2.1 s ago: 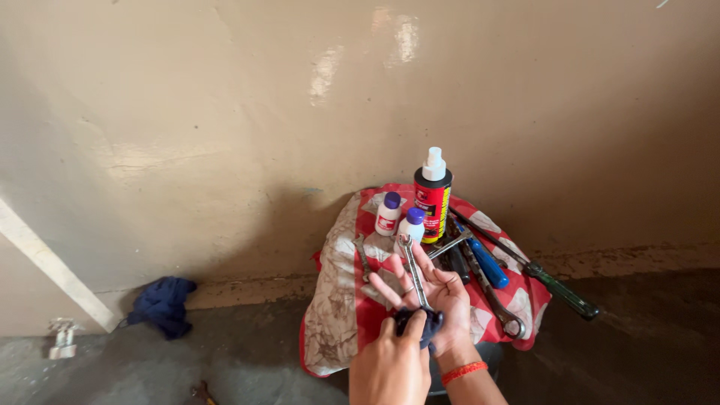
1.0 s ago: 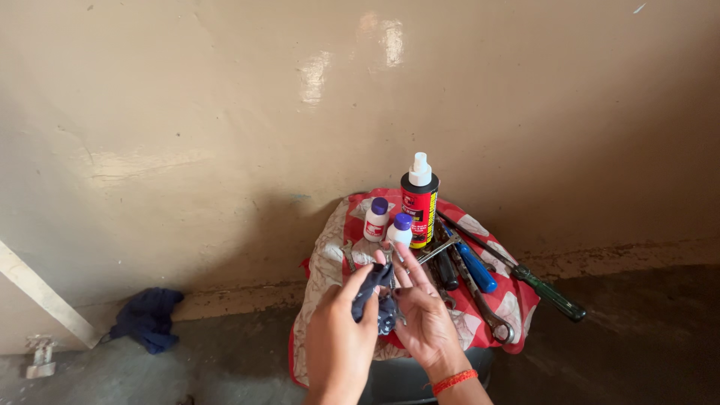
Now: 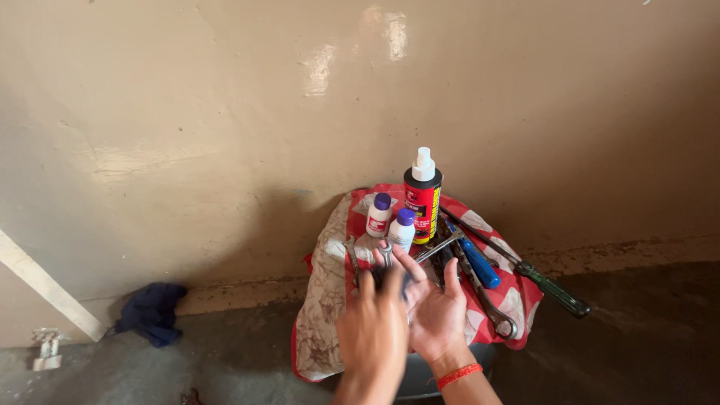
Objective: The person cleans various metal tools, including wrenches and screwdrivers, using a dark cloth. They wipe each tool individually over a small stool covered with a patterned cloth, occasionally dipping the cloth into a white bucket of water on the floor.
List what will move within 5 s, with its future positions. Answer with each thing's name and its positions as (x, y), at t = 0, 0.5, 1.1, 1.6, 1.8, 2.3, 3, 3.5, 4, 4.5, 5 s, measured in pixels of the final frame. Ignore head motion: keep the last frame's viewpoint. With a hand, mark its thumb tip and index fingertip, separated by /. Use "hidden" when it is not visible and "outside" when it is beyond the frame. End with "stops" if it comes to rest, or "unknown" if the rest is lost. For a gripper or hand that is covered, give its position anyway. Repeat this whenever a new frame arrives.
dark navy wiping cloth: (388, 279) (401, 320) (380, 382) (350, 382) (358, 369) outside outside outside outside (250, 390) (416, 260)
small shiny silver wrench: (389, 270) (396, 278) (404, 283) (421, 262) stops
open-ended wrench with yellow stripe: (192, 399) (192, 399) (192, 399) (192, 399) (192, 399) (192, 399) (192, 399) (200, 391) (216, 392) (359, 313) (449, 261)
left hand: (398, 299)/(396, 261) (410, 339)/(398, 293) (384, 375)/(379, 347) (348, 372)/(347, 351) (356, 355)/(352, 336) (270, 379)/(273, 362) outside outside outside (239, 370)/(237, 350) (418, 259)/(411, 230)
right hand: (458, 257)/(393, 247) (462, 258)/(398, 243) (409, 287)/(405, 249) (426, 267)/(442, 235) (421, 276)/(432, 228) (290, 367)/(269, 333) outside outside/(212, 398) (228, 398)/(226, 389) (378, 300)/(367, 264) (524, 247)/(447, 216)

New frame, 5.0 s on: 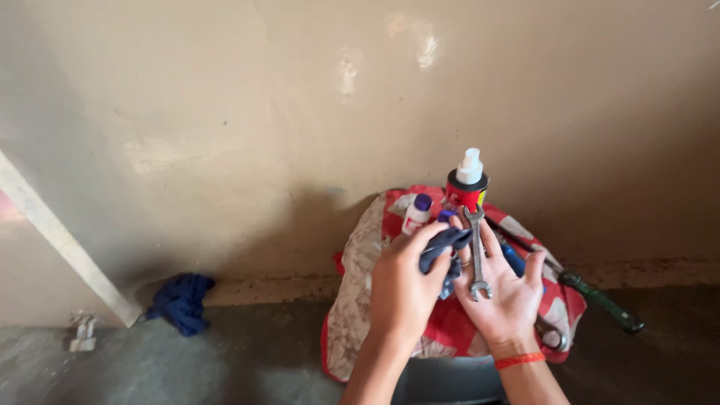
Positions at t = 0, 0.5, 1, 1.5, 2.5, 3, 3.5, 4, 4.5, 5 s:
dark navy wiping cloth: (446, 252) (470, 222) (460, 201) (462, 229) (465, 235) (471, 263) (474, 315) (454, 280) (446, 261) (432, 271)
open-ended wrench with yellow stripe: (477, 254) (481, 262) (477, 271) (477, 280) (476, 280) (481, 271) (485, 267) (487, 247) (494, 250) (487, 249)
left hand: (447, 251)/(441, 223) (471, 236)/(475, 212) (467, 220)/(460, 190) (462, 240)/(459, 216) (457, 251)/(452, 221) (472, 276)/(466, 246) (477, 332)/(468, 293) (454, 278)/(437, 262) (456, 279)/(448, 248) (438, 290)/(431, 262)
right hand: (549, 244)/(475, 212) (547, 246)/(475, 221) (522, 247)/(474, 217) (522, 240)/(471, 219) (520, 241)/(467, 219) (527, 240)/(473, 216) (490, 248)/(480, 215) (497, 241)/(475, 212) stops

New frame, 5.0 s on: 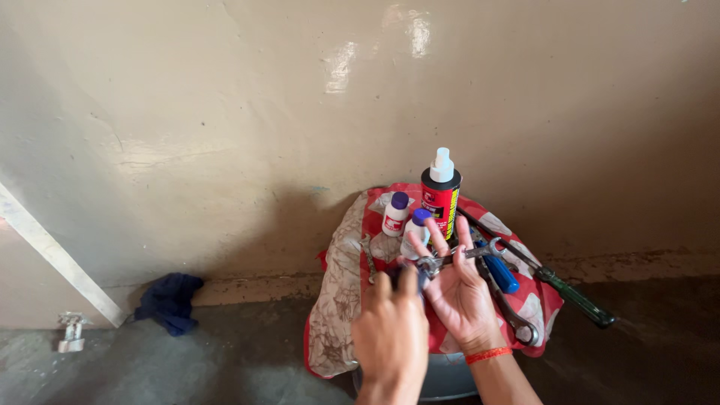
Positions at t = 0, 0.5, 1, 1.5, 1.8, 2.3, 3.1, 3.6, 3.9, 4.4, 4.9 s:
dark navy wiping cloth: (407, 278) (426, 273) (431, 304) (431, 300) (429, 304) (425, 300) (430, 310) (434, 314) (435, 289) (443, 251) (440, 240)
open-ended wrench with yellow stripe: (460, 256) (461, 254) (461, 258) (461, 255) (458, 258) (463, 256) (457, 259) (459, 259) (464, 250) (456, 266) (452, 269)
left hand: (413, 297)/(406, 269) (431, 293)/(425, 258) (437, 302)/(427, 278) (434, 295)/(423, 281) (431, 298)/(423, 281) (422, 287)/(413, 274) (437, 299)/(425, 286) (436, 307)/(426, 290) (434, 279)/(423, 251) (450, 260)/(443, 235) (446, 252)/(444, 227)
right hand: (466, 248)/(461, 215) (463, 248)/(455, 216) (464, 249)/(453, 221) (467, 247)/(454, 222) (470, 245)/(457, 221) (470, 246)/(456, 220) (461, 245)/(446, 220) (457, 247)/(445, 226) (457, 248)/(436, 236) (464, 241)/(437, 224) (460, 242)/(425, 235)

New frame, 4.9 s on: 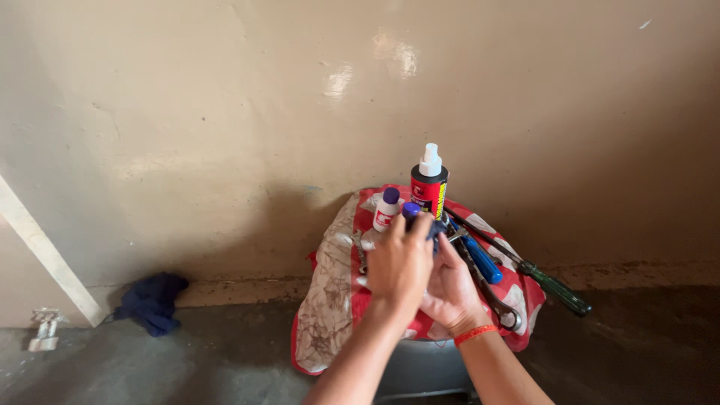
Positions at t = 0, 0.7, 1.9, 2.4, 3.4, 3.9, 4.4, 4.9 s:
dark navy wiping cloth: (423, 228) (416, 244) (416, 235) (408, 307) (416, 235) (425, 250) (443, 292) (440, 292)
open-ended wrench with yellow stripe: (433, 256) (428, 261) (416, 279) (425, 255) (437, 278) (435, 265) (438, 261) (443, 256)
left hand: (428, 240)/(426, 217) (420, 257)/(415, 237) (415, 233)/(412, 218) (409, 306)/(404, 284) (433, 248)/(427, 223) (428, 258)/(426, 232) (448, 304)/(447, 280) (445, 301)/(445, 276)
right hand: (441, 232)/(409, 225) (440, 231)/(411, 221) (428, 246)/(414, 225) (432, 236)/(431, 216) (432, 244)/(421, 216) (459, 234)/(426, 210) (485, 228)/(437, 207) (476, 231)/(443, 205)

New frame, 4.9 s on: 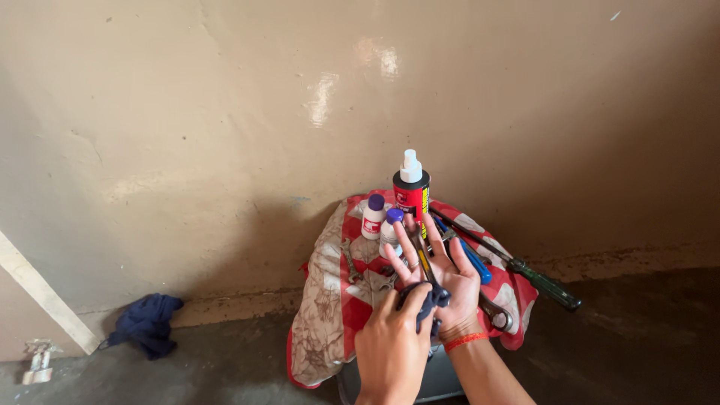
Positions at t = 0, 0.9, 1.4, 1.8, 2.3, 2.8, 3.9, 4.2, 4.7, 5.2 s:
dark navy wiping cloth: (424, 301) (417, 290) (430, 284) (431, 300) (421, 284) (431, 280) (409, 222) (405, 226) (397, 226) (411, 244)
left hand: (430, 310)/(429, 284) (425, 309)/(424, 279) (431, 298)/(432, 272) (436, 314)/(435, 289) (421, 300)/(417, 276) (430, 289)/(432, 274) (403, 232)/(404, 214) (408, 243)/(401, 221) (399, 234)/(388, 224) (413, 260)/(408, 234)
right hand: (456, 237)/(423, 213) (431, 254)/(422, 211) (429, 257)/(419, 213) (428, 254)/(419, 213) (431, 253)/(421, 217) (451, 240)/(411, 221) (467, 237)/(413, 224) (427, 252)/(409, 223) (417, 272)/(410, 221) (438, 265)/(409, 216)

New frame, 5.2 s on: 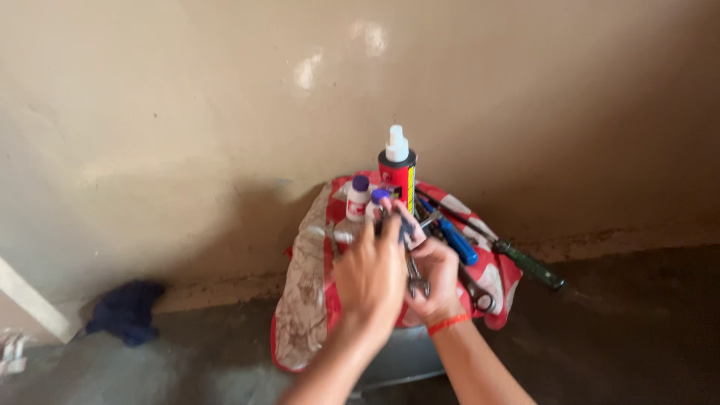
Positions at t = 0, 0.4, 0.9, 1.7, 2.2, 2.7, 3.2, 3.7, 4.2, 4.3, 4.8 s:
dark navy wiping cloth: (395, 228) (402, 250) (395, 231) (414, 276) (400, 242) (405, 266) (409, 257) (404, 258) (386, 232) (386, 226) (401, 253)
open-ended wrench with yellow stripe: (409, 259) (409, 253) (407, 258) (403, 246) (404, 252) (404, 239) (408, 236) (412, 245) (407, 258) (405, 253) (406, 252)
left hand: (397, 245)/(392, 218) (400, 258)/(396, 229) (391, 244)/(392, 223) (411, 281)/(416, 253) (392, 253)/(395, 234) (407, 282)/(406, 257) (407, 254)/(401, 242) (405, 259)/(396, 243) (398, 239)/(390, 220) (391, 239)/(384, 213) (409, 262)/(403, 238)
right hand: (422, 249)/(393, 199) (436, 232)/(394, 203) (439, 232)/(395, 209) (438, 225)/(394, 202) (437, 226)/(393, 207) (411, 225)/(401, 198) (414, 229)/(407, 198) (429, 221)/(401, 198) (459, 218)/(383, 211) stops

